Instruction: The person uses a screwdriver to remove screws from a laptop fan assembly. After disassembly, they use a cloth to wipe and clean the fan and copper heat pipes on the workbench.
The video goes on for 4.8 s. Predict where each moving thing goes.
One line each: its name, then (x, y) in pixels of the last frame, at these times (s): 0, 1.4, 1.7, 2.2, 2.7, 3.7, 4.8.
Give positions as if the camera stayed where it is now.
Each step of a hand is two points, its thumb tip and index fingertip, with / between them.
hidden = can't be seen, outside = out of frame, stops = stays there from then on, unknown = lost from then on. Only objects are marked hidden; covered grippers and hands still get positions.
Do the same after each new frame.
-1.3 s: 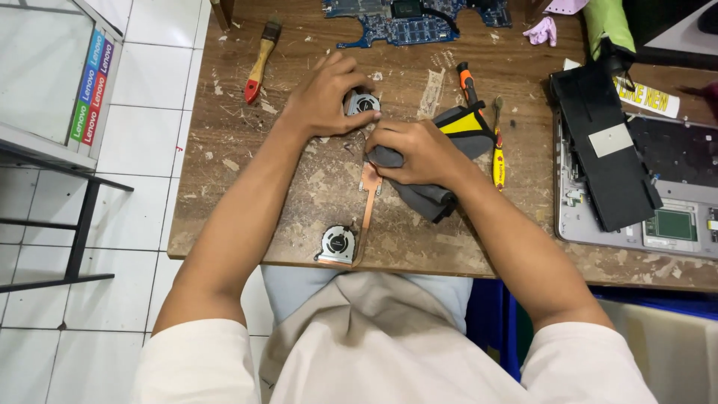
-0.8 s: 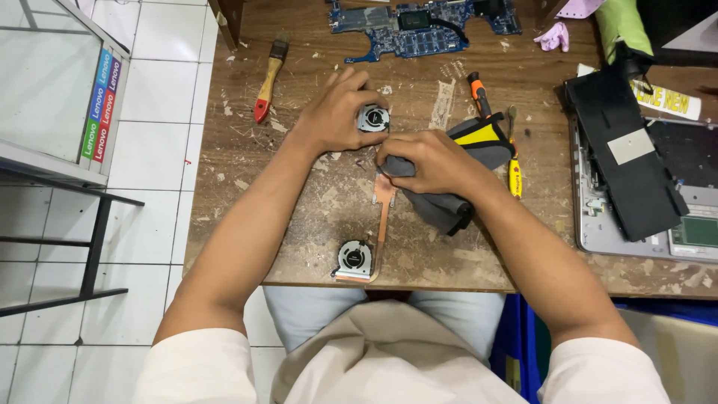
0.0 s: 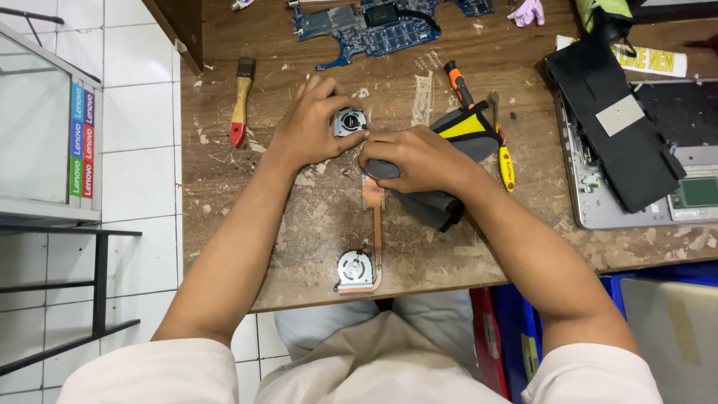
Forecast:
grey and yellow cloth: (440, 168) (439, 165) (441, 169) (436, 167) (433, 164) (421, 147) (422, 155)
left hand: (366, 136)/(362, 110) (363, 117)/(359, 106) (364, 118)/(360, 108) (364, 118)/(360, 109) (366, 120)/(361, 112) stops
right hand: (377, 177)/(367, 165) (376, 174)/(366, 162) (375, 174)/(366, 162) (375, 173)/(365, 162) (373, 178)/(364, 172) (366, 161)/(358, 151) (377, 177)/(370, 179)

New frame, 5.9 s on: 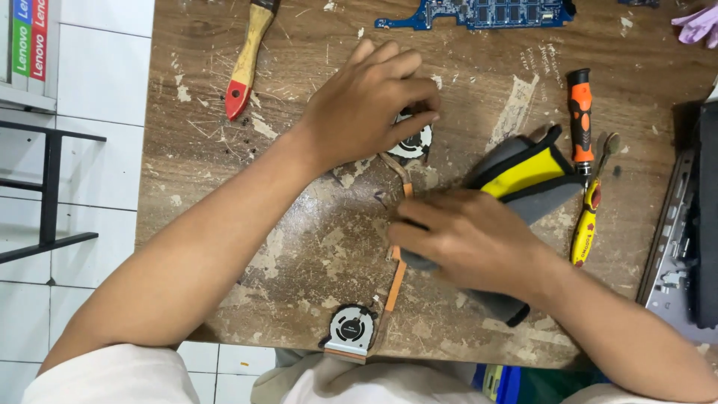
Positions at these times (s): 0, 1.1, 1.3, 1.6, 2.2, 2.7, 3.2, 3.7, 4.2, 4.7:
grey and yellow cloth: (498, 222) (502, 221) (500, 221) (501, 213) (505, 207) (502, 209) (499, 207) (495, 211) (492, 209) (498, 207)
right hand: (438, 249)/(406, 238) (411, 233)/(404, 228) (408, 223)/(410, 206) (413, 192)/(417, 178) (414, 195)/(419, 180) (413, 193)/(418, 178) (411, 197)/(416, 179) (405, 196)/(412, 182) (413, 194)/(410, 182) (410, 202)/(412, 198)

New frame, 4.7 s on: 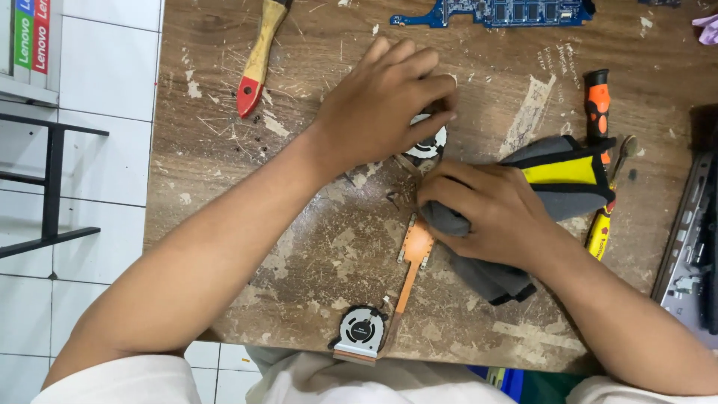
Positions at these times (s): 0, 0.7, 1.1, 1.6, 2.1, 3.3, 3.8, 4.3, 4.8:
grey and yellow cloth: (514, 213) (517, 218) (517, 214) (518, 208) stops
right hand: (423, 206)/(426, 203) (437, 223)/(428, 225) (437, 204)/(427, 210) (428, 194)/(432, 187) (426, 215)/(431, 209) (416, 217)/(423, 197) (418, 216)/(424, 198) (415, 216)/(425, 197) (422, 221)/(424, 200)

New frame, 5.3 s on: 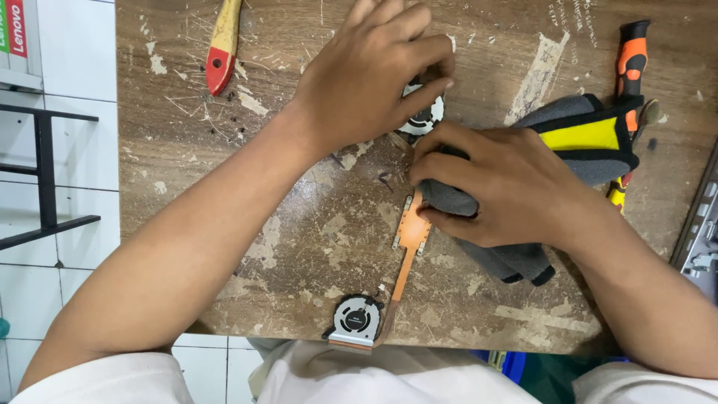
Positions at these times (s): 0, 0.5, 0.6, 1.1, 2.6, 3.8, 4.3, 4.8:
grey and yellow cloth: (527, 185) (526, 185) (528, 185) (525, 189) (497, 219) (496, 226) (509, 226) (508, 225)
left hand: (452, 80)/(436, 75) (450, 80)/(436, 74) (450, 80)/(436, 74) (452, 80)/(438, 73) (444, 77)/(431, 77) (447, 70)/(428, 75) (444, 71)/(442, 69) (455, 94)/(451, 72)
right hand: (419, 206)/(418, 178) (415, 198)/(420, 178) (419, 201)/(420, 181) (459, 212)/(426, 210) (438, 246)/(411, 251) (432, 231)/(412, 237) (438, 234)/(417, 234) (413, 237)/(408, 211)

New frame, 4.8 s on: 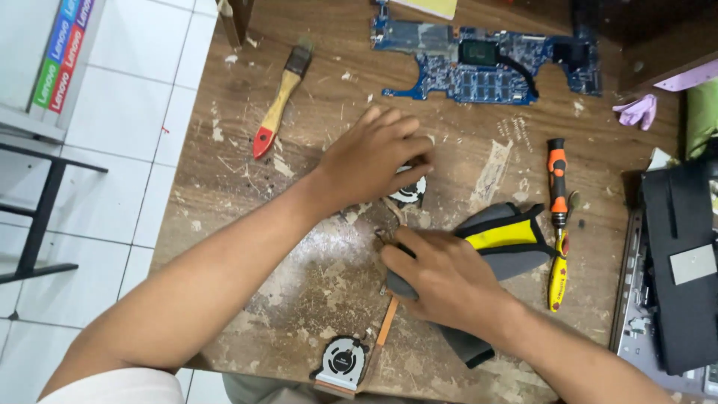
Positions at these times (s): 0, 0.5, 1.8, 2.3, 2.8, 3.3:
grey and yellow cloth: (471, 275) (476, 272) (478, 266) (491, 265) (479, 267) (477, 270)
right hand: (395, 284)/(392, 259) (396, 284)/(395, 249) (406, 272)/(385, 244) (418, 275)/(411, 248) (425, 284)/(397, 264) (423, 279)/(401, 265)

